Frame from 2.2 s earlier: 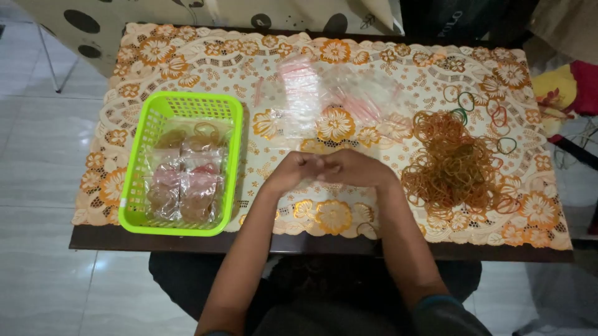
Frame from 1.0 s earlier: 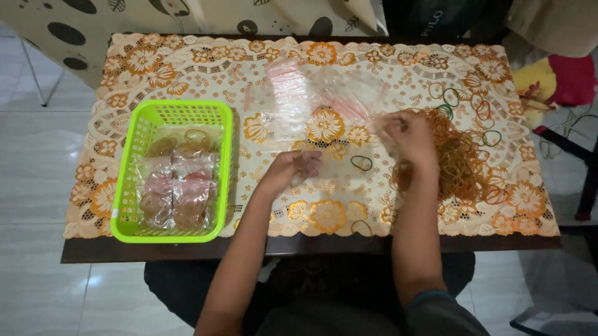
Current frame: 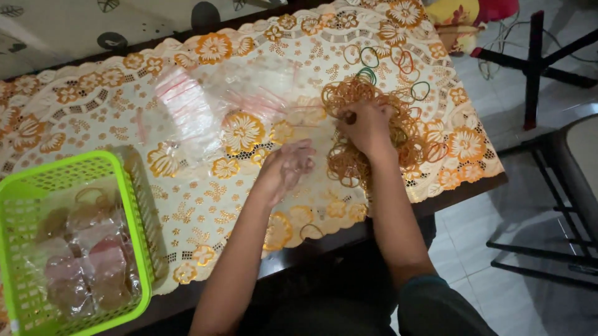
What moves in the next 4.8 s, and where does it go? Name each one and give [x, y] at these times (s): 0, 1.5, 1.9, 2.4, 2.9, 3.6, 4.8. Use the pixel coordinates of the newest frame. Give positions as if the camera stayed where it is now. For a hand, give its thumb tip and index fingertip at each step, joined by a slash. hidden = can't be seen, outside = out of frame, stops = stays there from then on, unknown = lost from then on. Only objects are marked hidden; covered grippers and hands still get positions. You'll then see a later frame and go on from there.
small clear zip bag: [292, 166] [288, 170] [212, 184] [206, 192] [203, 197] [217, 196] [223, 214]
tan rubber band: hidden hidden [268, 154] [224, 174] [225, 182] [236, 206] hidden
left hand: [287, 143]/[308, 142] [278, 151]/[300, 147] [192, 171]/[218, 158] [180, 183]/[213, 167] [173, 190]/[205, 175] [194, 186]/[224, 176] [236, 206]/[242, 207]
right hand: [341, 124]/[341, 115] [353, 103]/[350, 103] [272, 147]/[259, 138] [231, 175]/[225, 165] [231, 173]/[225, 160] [239, 212]/[241, 212] [226, 213]/[236, 222]

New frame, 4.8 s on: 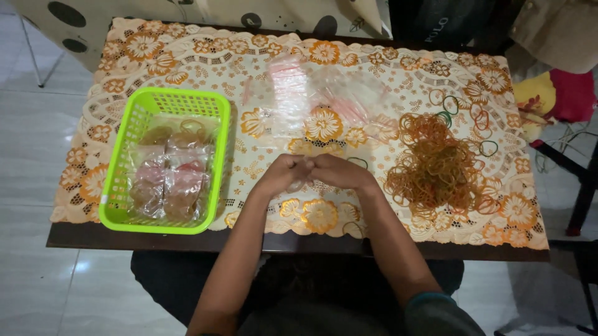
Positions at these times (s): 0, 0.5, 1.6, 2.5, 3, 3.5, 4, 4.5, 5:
small clear zip bag: [301, 174] [302, 174] [306, 155] [304, 159] [308, 162] [308, 161] [310, 142] stops
left hand: [313, 172]/[316, 175] [314, 162]/[320, 168] [308, 151]/[312, 146] [309, 154]/[313, 148] [312, 154]/[314, 148] [310, 152]/[313, 145] [306, 150]/[307, 147] [301, 150]/[300, 146] [306, 153]/[305, 152]
right hand: [306, 172]/[308, 185] [301, 182]/[296, 173] [316, 147]/[314, 140] [307, 165]/[302, 150] [307, 172]/[298, 160] [309, 164]/[301, 156] [328, 133]/[321, 132] [324, 137]/[317, 137] [322, 135]/[317, 135]

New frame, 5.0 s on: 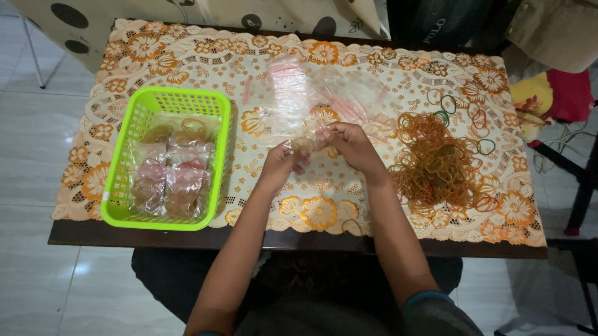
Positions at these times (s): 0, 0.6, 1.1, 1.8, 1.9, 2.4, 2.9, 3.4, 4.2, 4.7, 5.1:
small clear zip bag: [309, 143] [311, 140] [310, 140] [310, 143] [310, 143] [309, 147] [310, 160] [314, 164] [366, 178] stops
left hand: [305, 151]/[305, 150] [302, 150]/[304, 148] [298, 149]/[302, 150] [302, 150]/[305, 153] [302, 150]/[304, 152] [301, 152]/[306, 154] [280, 138]/[313, 146] [299, 143]/[325, 150] [352, 150]/[387, 166] [341, 146]/[387, 164] [339, 146]/[387, 165]
right hand: [321, 133]/[316, 133] [324, 131]/[318, 129] [325, 131]/[322, 125] [327, 131]/[322, 124] [326, 131]/[322, 126] [325, 135]/[321, 129] [319, 142]/[316, 138] [315, 155]/[311, 146] [412, 165]/[417, 158] [422, 156]/[420, 153] [413, 158]/[414, 157]

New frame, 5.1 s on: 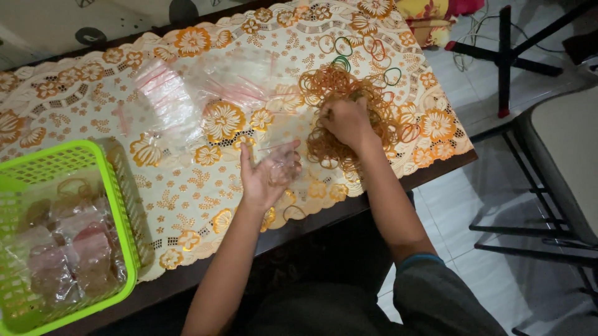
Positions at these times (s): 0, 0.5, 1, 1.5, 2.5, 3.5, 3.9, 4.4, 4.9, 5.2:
small clear zip bag: [279, 165] [246, 161] [183, 188] [190, 190] [196, 191] [201, 199] [205, 199] stops
tan rubber band: hidden [280, 131] [187, 167] [197, 160] [222, 188] [203, 180] hidden hidden hidden hidden
left hand: [237, 146]/[296, 143] [192, 152]/[258, 132] [136, 191]/[187, 165] [140, 188]/[197, 166] [153, 187]/[208, 169] [195, 188]/[207, 201] [204, 186]/[207, 200] [209, 185]/[213, 197] [202, 187]/[205, 200] [206, 183]/[211, 197]
right hand: [321, 123]/[322, 121] [286, 134]/[279, 126] [195, 171]/[190, 161] [206, 158]/[200, 149] [223, 192]/[228, 191] [203, 177]/[201, 175] [216, 182]/[211, 190] [222, 178]/[214, 186] [221, 182]/[211, 176] [206, 209]/[219, 204]

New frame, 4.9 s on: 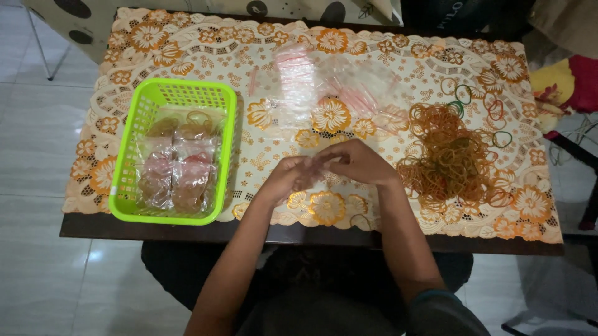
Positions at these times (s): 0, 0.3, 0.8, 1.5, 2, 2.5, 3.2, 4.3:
small clear zip bag: [310, 171] [310, 172] [328, 165] [381, 158] [379, 159] [379, 158] [378, 158] [371, 151]
left hand: [312, 161]/[311, 173] [311, 160]/[310, 173] [336, 174]/[343, 167] [374, 126]/[406, 149] [370, 130]/[401, 152] [369, 130]/[402, 152] [370, 130]/[401, 151] [348, 122]/[391, 138]
right hand: [325, 164]/[315, 155] [307, 181]/[315, 181] [334, 157]/[329, 151] [435, 137]/[433, 129] [429, 149]/[429, 142] [422, 146]/[424, 137] [422, 139]/[420, 139] [417, 137]/[414, 133]

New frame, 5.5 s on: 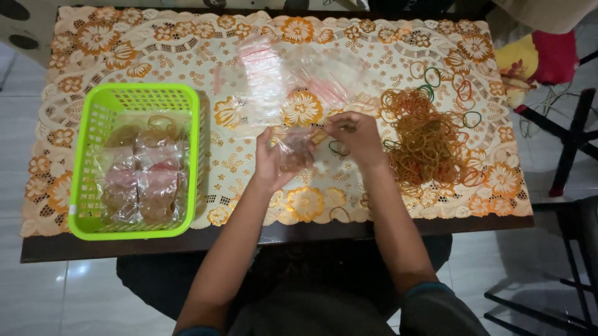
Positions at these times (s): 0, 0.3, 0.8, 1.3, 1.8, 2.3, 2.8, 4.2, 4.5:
small clear zip bag: [294, 149] [292, 150] [304, 158] [305, 158] [309, 165] [312, 165] [312, 166] [315, 165] [322, 169]
tan rubber band: [319, 131] [316, 150] [329, 165] [346, 134] [314, 147] hidden hidden hidden hidden
left hand: [267, 127]/[305, 133] [262, 127]/[310, 131] [289, 131]/[323, 141] [292, 133]/[327, 141] [314, 153]/[324, 146] [319, 158]/[325, 159] [321, 150]/[328, 151] [315, 151]/[324, 155] [323, 156]/[329, 156]
right hand: [324, 130]/[329, 120] [326, 150]/[317, 141] [331, 165]/[332, 168] [349, 128]/[346, 129] [320, 146]/[314, 148] [314, 166]/[311, 171] [321, 174]/[312, 170] [328, 160]/[319, 155] [327, 170]/[321, 165]

